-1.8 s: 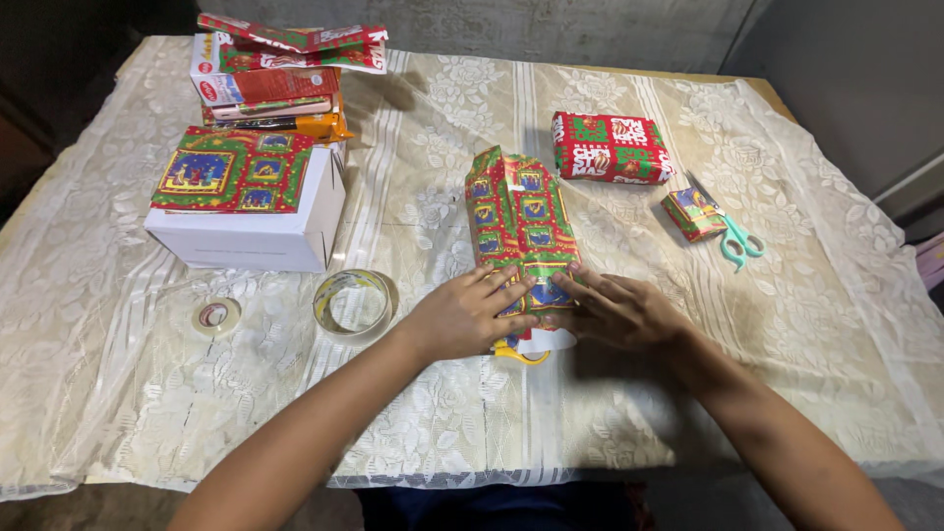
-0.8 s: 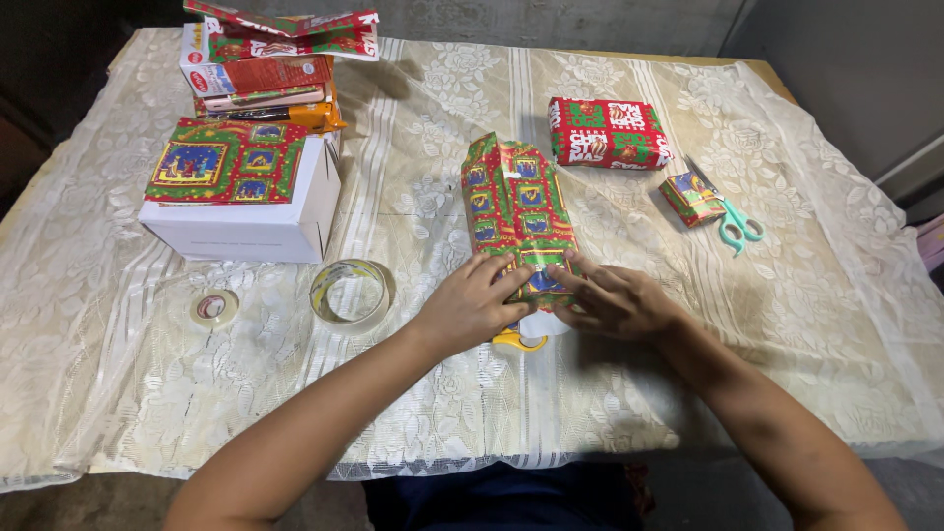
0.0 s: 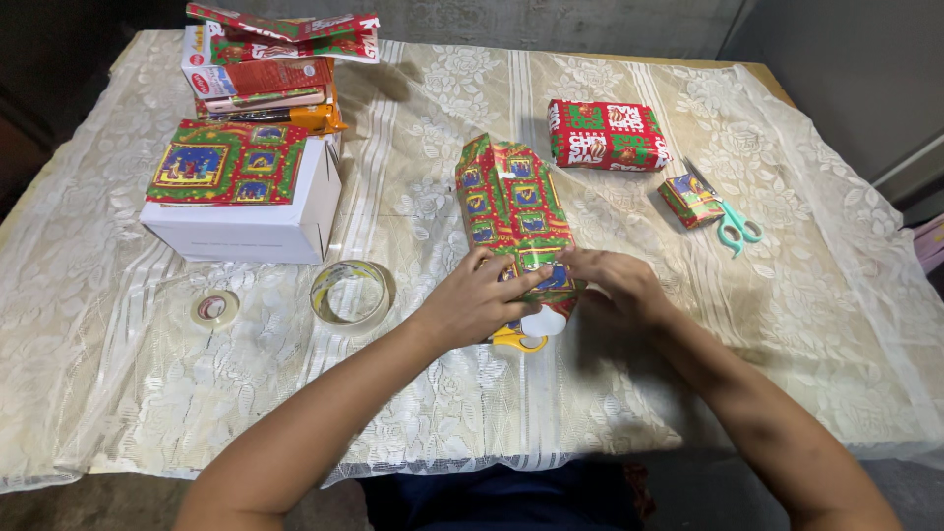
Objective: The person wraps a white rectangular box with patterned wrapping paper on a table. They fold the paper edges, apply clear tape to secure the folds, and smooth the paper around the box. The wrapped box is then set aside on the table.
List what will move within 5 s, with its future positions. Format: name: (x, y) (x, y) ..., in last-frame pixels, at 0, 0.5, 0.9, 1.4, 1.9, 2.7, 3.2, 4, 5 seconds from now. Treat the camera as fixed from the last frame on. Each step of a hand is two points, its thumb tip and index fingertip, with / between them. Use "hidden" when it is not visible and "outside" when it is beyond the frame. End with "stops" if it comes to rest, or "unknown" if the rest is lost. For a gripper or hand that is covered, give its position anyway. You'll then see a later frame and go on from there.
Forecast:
box in red and green patterned wrapping paper: (516, 224) (515, 222) (514, 220) (513, 223) (524, 217) (520, 218) (523, 218) (526, 215) (505, 209)
left hand: (518, 317)/(534, 308) (517, 315)/(534, 306) (518, 314)/(530, 305) (514, 312)/(527, 297) (512, 305)/(521, 276) (510, 310)/(493, 302) (502, 305)/(502, 295) (502, 300)/(497, 294) (494, 297)/(493, 291)
right hand: (579, 293)/(568, 272) (570, 300)/(565, 288) (567, 308)/(548, 301) (577, 305)/(561, 299) (566, 320)/(558, 302) (567, 307)/(552, 280) (564, 307)/(555, 281) (565, 307)/(568, 296) (557, 293)/(546, 276)

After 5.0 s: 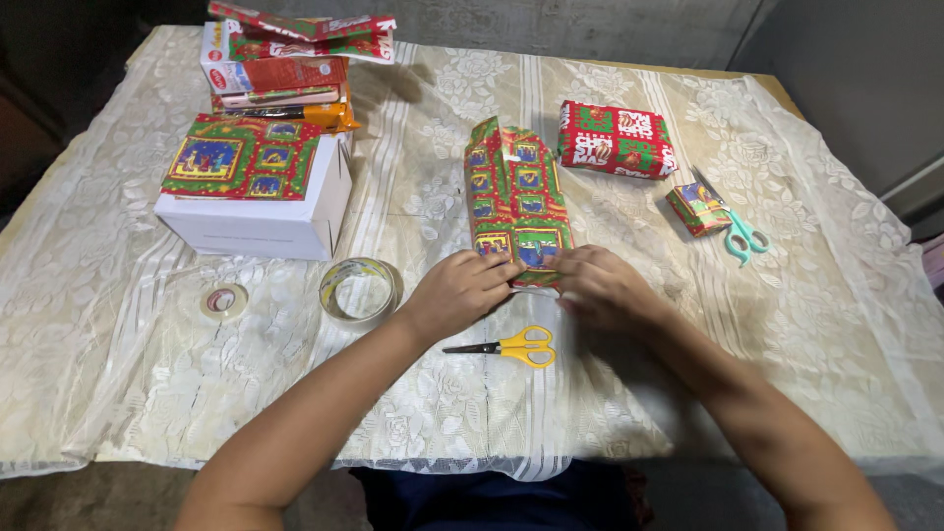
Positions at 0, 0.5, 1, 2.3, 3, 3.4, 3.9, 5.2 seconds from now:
left hand: (504, 296)/(503, 290) (502, 294)/(503, 289) (502, 302)/(507, 295) (502, 297)/(505, 293) (504, 296)/(506, 290) (506, 295)/(508, 290) (511, 293)/(509, 283) (504, 283)/(513, 273)
right hand: (566, 295)/(556, 278) (547, 281)/(523, 248) (541, 281)/(525, 259) (543, 285)/(531, 257) (551, 296)/(561, 287) (553, 293)/(547, 276) (554, 292)/(554, 279) (550, 287)/(558, 278)

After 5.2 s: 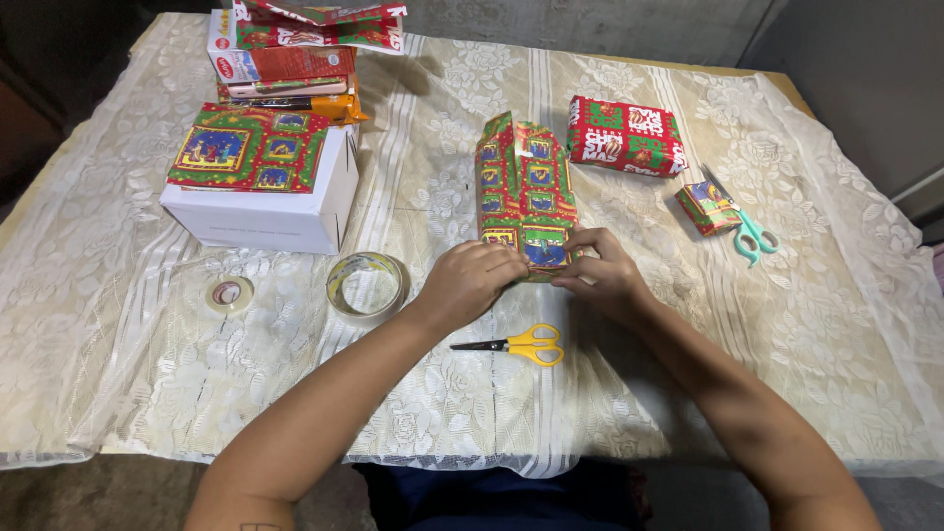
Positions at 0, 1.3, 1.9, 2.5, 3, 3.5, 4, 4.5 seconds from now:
left hand: (512, 279)/(521, 269) (512, 282)/(529, 269) (512, 280)/(522, 269) (520, 272)/(541, 261) (537, 280)/(531, 271) (534, 274)/(547, 264) (528, 268)/(538, 244) (530, 268)/(536, 247)
right hand: (557, 284)/(566, 275) (556, 277)/(564, 273) (552, 273)/(562, 262) (554, 268)/(561, 257) (557, 267)/(565, 249) (535, 222)/(538, 197) (371, 232)/(404, 251) (384, 240)/(385, 240)

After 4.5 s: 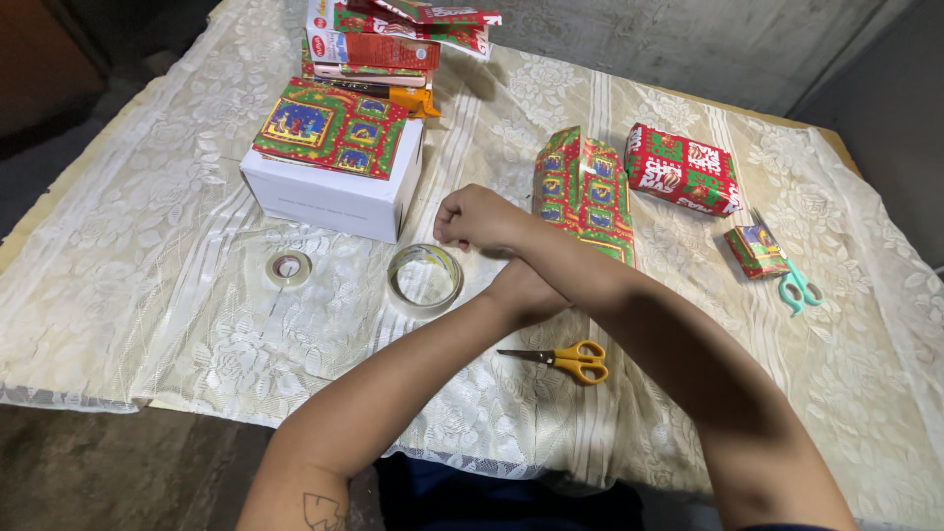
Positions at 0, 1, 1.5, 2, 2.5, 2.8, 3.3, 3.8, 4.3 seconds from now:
large roll of clear tape: (425, 279) (426, 260) stops
left hand: (587, 286)/(593, 267) (590, 288)/(597, 271) (586, 287)/(589, 277) (587, 290)/(606, 286) (575, 279)/(605, 255) (574, 277)/(595, 254) stops
right hand: (443, 236)/(444, 236) (447, 217)/(452, 220) (486, 215)/(492, 210) (651, 255)/(647, 255) (623, 297)/(614, 294) (612, 292)/(598, 286) stops

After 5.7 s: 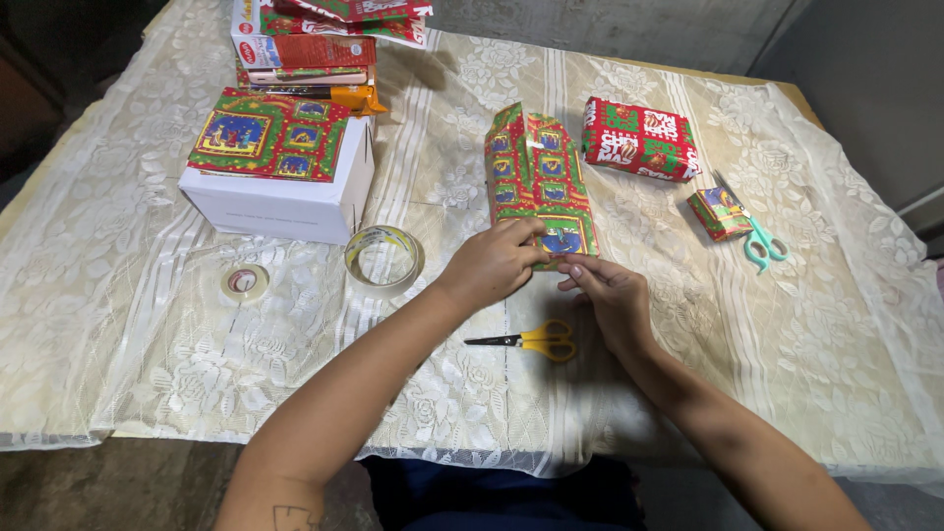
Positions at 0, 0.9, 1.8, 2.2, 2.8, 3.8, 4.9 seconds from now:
box in red and green patterned wrapping paper: (537, 190) (537, 190) (538, 192) (538, 193) (539, 193) (540, 195) (654, 175)
left hand: (530, 267)/(543, 260) (530, 267)/(543, 260) (529, 263)/(534, 260) (531, 259)/(522, 260) (542, 252)/(520, 249) (520, 227)/(497, 194) (548, 268)/(555, 207)
right hand: (575, 269)/(566, 259) (572, 272)/(590, 247) (560, 264)/(572, 228) (568, 264)/(570, 230) (556, 257)/(569, 230) (603, 221)/(605, 203) (630, 232)/(691, 190)

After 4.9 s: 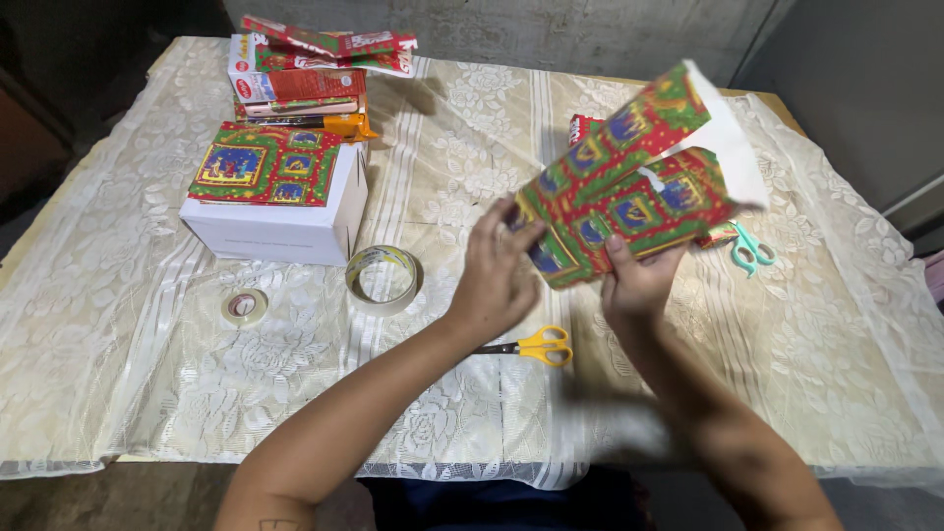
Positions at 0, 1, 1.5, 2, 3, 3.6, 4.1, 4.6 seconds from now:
box in red and green patterned wrapping paper: (631, 184) (588, 240) (586, 261) (579, 246) (580, 247) (577, 240) stops
left hand: (536, 278)/(538, 219) (535, 285)/(517, 215) (541, 291)/(539, 231) (534, 272)/(509, 237) (533, 264)/(521, 253) (532, 262)/(521, 238) stops
right hand: (613, 239)/(668, 197) (610, 271)/(635, 194) (617, 295)/(623, 232) (651, 268)/(665, 236) (615, 291)/(643, 249) (643, 244)/(656, 234) (663, 242)/(650, 246) (613, 283)/(621, 251)

